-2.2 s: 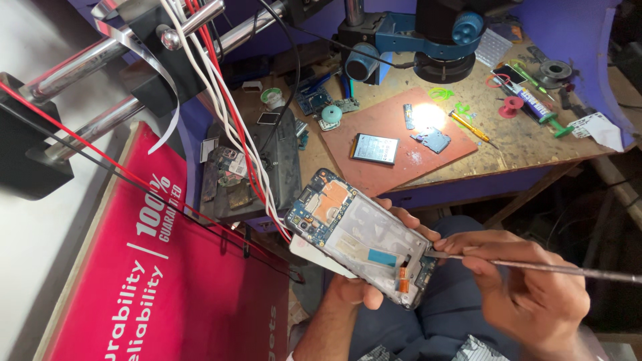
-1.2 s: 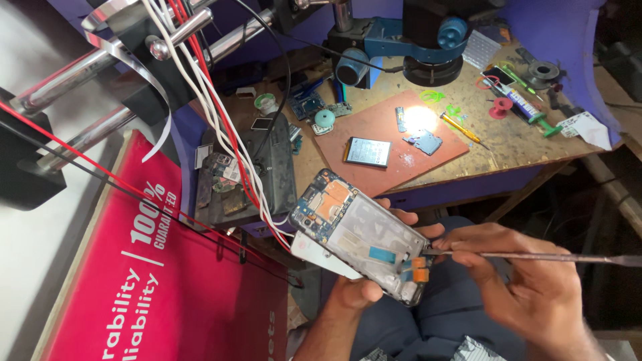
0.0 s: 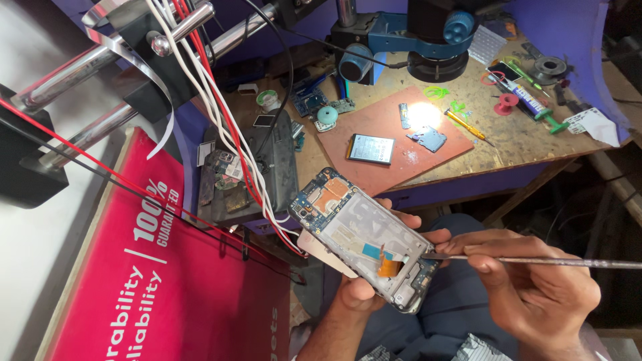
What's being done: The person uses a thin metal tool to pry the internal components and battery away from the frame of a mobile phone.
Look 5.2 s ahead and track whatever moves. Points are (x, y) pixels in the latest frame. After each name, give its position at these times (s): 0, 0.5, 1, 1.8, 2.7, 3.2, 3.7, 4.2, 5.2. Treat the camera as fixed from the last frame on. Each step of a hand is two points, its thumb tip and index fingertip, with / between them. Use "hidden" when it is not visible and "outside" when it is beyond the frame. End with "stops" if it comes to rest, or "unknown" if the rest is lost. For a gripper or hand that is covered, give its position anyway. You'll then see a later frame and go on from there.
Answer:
opened phone frame: (364, 240) (363, 238) (366, 235) (342, 243) (350, 239) (356, 206) (368, 208) (378, 221) (380, 232)
phone display panel with flex cable: (327, 255) (327, 253) (329, 251) (325, 276) (331, 267) (341, 229) (345, 226) (350, 238) (349, 255)
thin metal pry tool: (535, 261) (531, 248) (536, 233) (528, 305) (535, 286) (500, 247) (513, 274) (539, 289) (576, 268)
left hand: (362, 287)/(387, 201) (365, 285)/(387, 200) (373, 287)/(391, 201) (339, 290)/(370, 200) (361, 288)/(361, 196) (350, 238)/(370, 176) (358, 236)/(386, 183) (371, 256)/(398, 192) (402, 282)/(391, 192)
right hand: (477, 249)/(475, 246) (468, 243)/(471, 244) (463, 246)/(468, 243) (483, 274)/(494, 283) (485, 269)/(489, 264) (449, 231)/(453, 227) (454, 241)/(461, 243) (470, 255)/(477, 259) (531, 249)/(510, 242)

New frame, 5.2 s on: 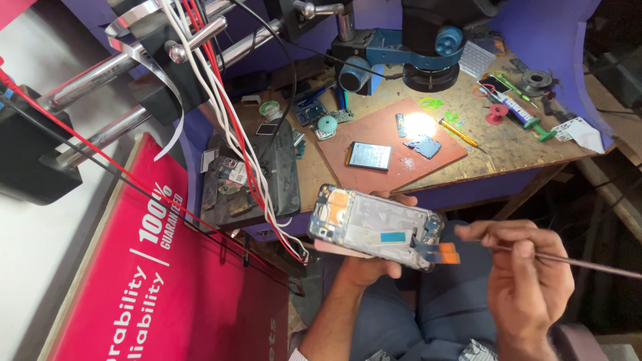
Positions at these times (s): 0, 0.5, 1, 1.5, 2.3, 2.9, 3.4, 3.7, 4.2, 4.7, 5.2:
opened phone frame: (376, 229) (389, 249) (388, 250) (390, 246) (387, 239) (386, 242) (388, 246) (387, 248) (385, 254) (386, 253) (388, 239)
phone display panel with flex cable: (346, 251) (330, 256) (328, 252) (332, 253) hidden hidden hidden hidden hidden hidden (394, 211)
thin metal pry tool: (557, 259) (492, 217) (492, 209) (490, 213) (557, 266) (555, 259) (543, 268) (545, 276) (546, 281) (552, 292) (466, 261)
left hand: (396, 275)/(387, 192) (426, 288)/(399, 216) (424, 291)/(398, 219) (427, 284)/(403, 216) (390, 278)/(400, 202) (395, 290)/(401, 209) (393, 294)/(403, 217) (378, 292)/(397, 218) (374, 295)/(393, 224) (376, 287)/(410, 221) (396, 286)/(400, 215)
right hand: (516, 242)/(497, 236) (445, 234)/(446, 230) (443, 236)/(449, 224) (461, 243)/(459, 226) (528, 260)/(501, 253) (518, 250)/(495, 248) (501, 251)/(483, 250) (501, 258)/(484, 255) (498, 268)/(483, 260) (488, 266)/(487, 260) (437, 295)/(453, 225)

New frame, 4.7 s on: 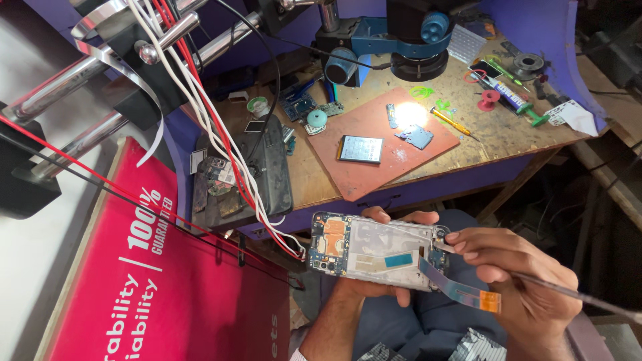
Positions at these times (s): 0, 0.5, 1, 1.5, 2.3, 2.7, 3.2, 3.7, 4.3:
opened phone frame: (378, 252) (379, 237) (373, 242) (396, 227) (496, 184) (437, 206) (450, 211) (450, 214) (395, 217)
phone display panel with flex cable: hidden (384, 208) (363, 211) (323, 215) (359, 225) (358, 214) (401, 233) (421, 251) (409, 256)
thin metal pry tool: (544, 284) (458, 256) (473, 279) (516, 296) (587, 256) (538, 289) (540, 303) (532, 301) (490, 290)
left hand: (370, 286)/(401, 218) (389, 285)/(391, 212) (399, 250)/(385, 203) (385, 223)/(376, 201) (326, 223)/(403, 201) (384, 228)/(391, 202) (385, 213)/(426, 219) (418, 227)/(401, 196) (379, 212)/(389, 210)
right hand: (479, 261)/(478, 254) (430, 291)/(444, 219) (424, 289)/(440, 226) (439, 268)/(458, 221) (538, 228)/(569, 200) (474, 245)/(503, 212) (479, 245)/(506, 219) (475, 246)/(503, 224) (439, 244)/(461, 217)

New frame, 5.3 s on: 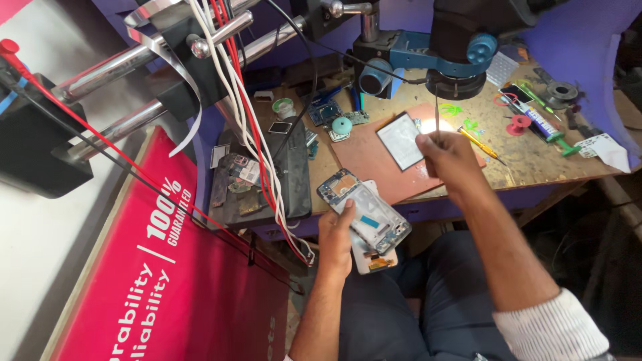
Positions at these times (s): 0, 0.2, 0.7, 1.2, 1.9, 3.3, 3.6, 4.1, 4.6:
opened phone frame: (364, 212) (383, 211) (431, 239) (437, 241) (438, 245) (395, 223) (402, 222) (408, 227) (404, 219)
phone display panel with flex cable: (371, 253) (395, 256) (457, 290) (475, 289) (487, 307) (434, 259) (439, 256) (445, 256) (464, 219)
thin metal pry tool: (437, 125) (417, 174) (488, 219) (598, 314) (568, 323) (548, 216) (551, 187) (508, 140) (508, 140)
phone battery: (402, 141) (390, 189) (432, 228) (435, 229) (439, 234) (392, 211) (399, 209) (404, 214) (400, 207)
left hand: (350, 202)/(361, 203) (369, 204)/(384, 204) (422, 227)/(433, 228) (425, 226)/(438, 224) (429, 231)/(439, 233) (380, 210)/(390, 206) (388, 209)/(398, 206) (393, 213)/(404, 208) (386, 206)/(398, 197)
right hand: (417, 140)/(417, 152) (408, 182)/(408, 191) (482, 229)/(489, 217) (598, 326)/(611, 341) (580, 333)/(590, 334) (556, 231)/(557, 222) (562, 205)/(564, 191) (493, 174)/(494, 172) (464, 249)/(451, 246)

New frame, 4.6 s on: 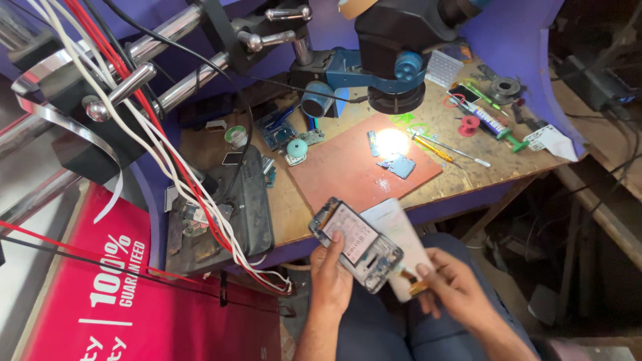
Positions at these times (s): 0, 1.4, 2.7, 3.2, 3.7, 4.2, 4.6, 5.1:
opened phone frame: (356, 245) (344, 248) (364, 242) (353, 241) stops
phone display panel with flex cable: (403, 249) (425, 151) stops
phone battery: (350, 234) (341, 237) (369, 239) (490, 148) (458, 144) (451, 145) (451, 145) (434, 135)
left hand: (336, 235)/(348, 222) (325, 233)/(339, 228) (345, 236)/(363, 229) (340, 233)/(346, 221) (340, 232)/(346, 219) (332, 233)/(335, 214) stops
right hand: (422, 266)/(410, 262) (423, 180)/(438, 172) (372, 239)/(384, 232) (501, 146)/(503, 145) (468, 144)/(479, 132) (454, 171)/(463, 157) (447, 165)/(469, 144) (436, 149)/(451, 142)

